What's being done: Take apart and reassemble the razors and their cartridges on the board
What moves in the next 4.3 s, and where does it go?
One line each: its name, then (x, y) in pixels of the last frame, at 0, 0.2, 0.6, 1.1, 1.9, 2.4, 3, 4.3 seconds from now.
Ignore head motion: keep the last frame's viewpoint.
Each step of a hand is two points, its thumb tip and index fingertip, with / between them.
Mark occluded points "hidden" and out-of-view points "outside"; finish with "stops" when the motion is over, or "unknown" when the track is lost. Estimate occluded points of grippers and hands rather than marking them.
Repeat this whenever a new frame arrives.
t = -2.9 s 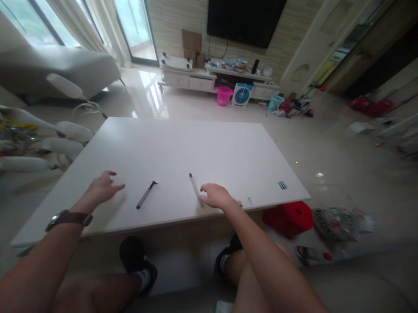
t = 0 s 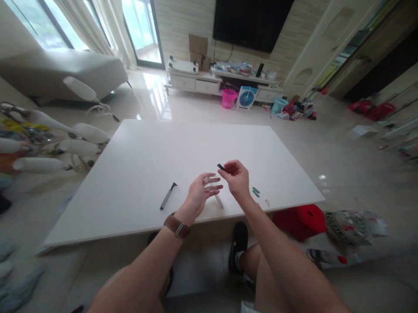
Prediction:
green and black razor cartridge: (221, 167) (223, 162) (229, 181) (222, 177) (222, 178) stops
right hand: (219, 169)/(223, 166) (218, 169)/(217, 169) (221, 179)/(218, 177) (215, 179)/(214, 177) (217, 173)/(215, 174) (216, 173)/(214, 175) (216, 174)/(214, 175) (253, 195)/(248, 193)

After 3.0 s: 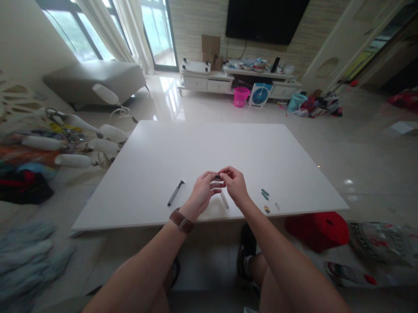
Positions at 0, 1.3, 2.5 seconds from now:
clear plastic cartridge tray: (217, 182) (213, 182) (225, 186)
green and black razor cartridge: (217, 177) (216, 177) (226, 180)
green and black razor cartridge: (265, 192) (256, 192) (229, 186)
left hand: (218, 176)/(218, 176) (215, 178)/(217, 176) (228, 180)/(231, 181)
right hand: (220, 175)/(218, 176) (261, 199)/(256, 196) (230, 187)/(226, 188)

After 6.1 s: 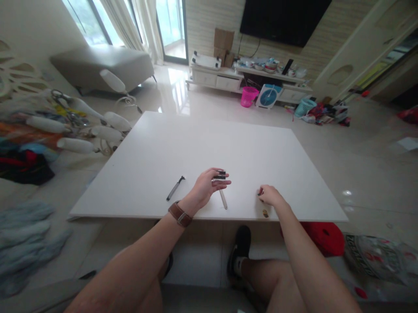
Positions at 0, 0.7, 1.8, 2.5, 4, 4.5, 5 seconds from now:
clear plastic cartridge tray: (219, 179) (218, 180) (224, 180) (225, 180) (234, 181) stops
green and black razor cartridge: (221, 173) (219, 174) (224, 176) (225, 174) (230, 179) (236, 175) (234, 175)
green and black razor cartridge: (220, 177) (218, 179) (224, 179) (226, 179) (234, 181) stops
green and black razor cartridge: (260, 194) (232, 177) (230, 184) (228, 183) (245, 183) (236, 182) (235, 184)
left hand: (219, 174)/(223, 172) (218, 173)/(222, 173) (228, 182)/(227, 174) (227, 179)/(226, 173) (233, 187)/(235, 169) (237, 184)/(229, 177) (227, 189)/(236, 171)
right hand: (262, 198)/(259, 195) (236, 179)/(233, 177) (234, 172)/(230, 169) (236, 170)/(232, 169) (254, 162)/(242, 158) (249, 164)/(237, 158) (245, 163)/(231, 159)

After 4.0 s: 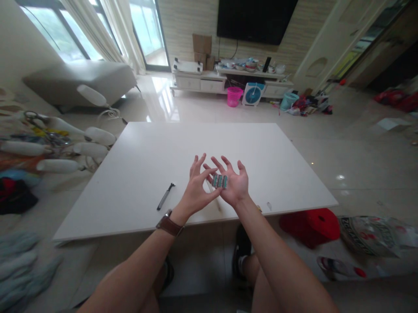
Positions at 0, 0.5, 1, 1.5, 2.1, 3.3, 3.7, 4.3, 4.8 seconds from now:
green and black razor cartridge: (225, 183) (216, 183) (216, 185) (218, 180) (225, 184) (224, 189) stops
left hand: (220, 187)/(219, 170) (224, 184)/(215, 178) (215, 191)/(220, 171) (222, 184)/(213, 173) (227, 186)/(219, 172) (220, 180)/(222, 165) stops
right hand: (237, 160)/(226, 158) (232, 163)/(221, 158) (229, 162)/(214, 160) (239, 161)/(229, 152) (240, 160)/(229, 151) (236, 162)/(219, 152) (233, 161)/(216, 152) stops

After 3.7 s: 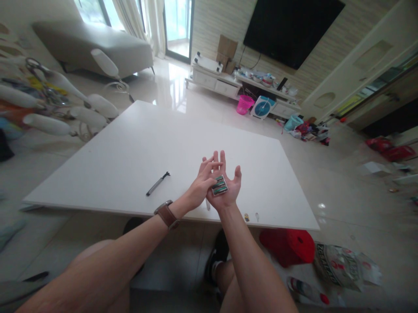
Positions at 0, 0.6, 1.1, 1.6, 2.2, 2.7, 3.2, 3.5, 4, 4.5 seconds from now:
left hand: (215, 182)/(224, 166) (214, 185)/(223, 166) (214, 185)/(224, 166) (214, 186)/(224, 166) (216, 183)/(224, 166) (213, 184)/(224, 167) (212, 182)/(222, 166) (211, 181)/(221, 165) (214, 177)/(217, 165) (214, 179)/(215, 166)
right hand: (238, 165)/(223, 152) (236, 165)/(222, 152) (236, 165)/(220, 152) (236, 165)/(220, 152) (235, 165)/(220, 152) (236, 166)/(222, 152) (235, 165)/(219, 152) (234, 165)/(219, 152) (225, 165)/(214, 152) (223, 165)/(211, 153)

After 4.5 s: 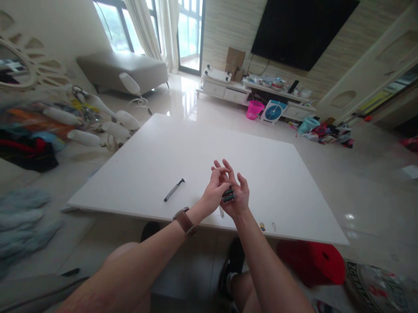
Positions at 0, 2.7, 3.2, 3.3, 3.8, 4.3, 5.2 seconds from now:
left hand: (229, 186)/(230, 174) (230, 192)/(233, 176) (231, 193)/(235, 173) (231, 192)/(233, 172) (230, 197)/(235, 175) (230, 192)/(240, 180) (230, 190)/(239, 180)
right hand: (237, 172)/(226, 161) (239, 173)/(226, 165) (237, 173)/(225, 166) (238, 173)/(225, 165) (243, 173)/(229, 165) stops

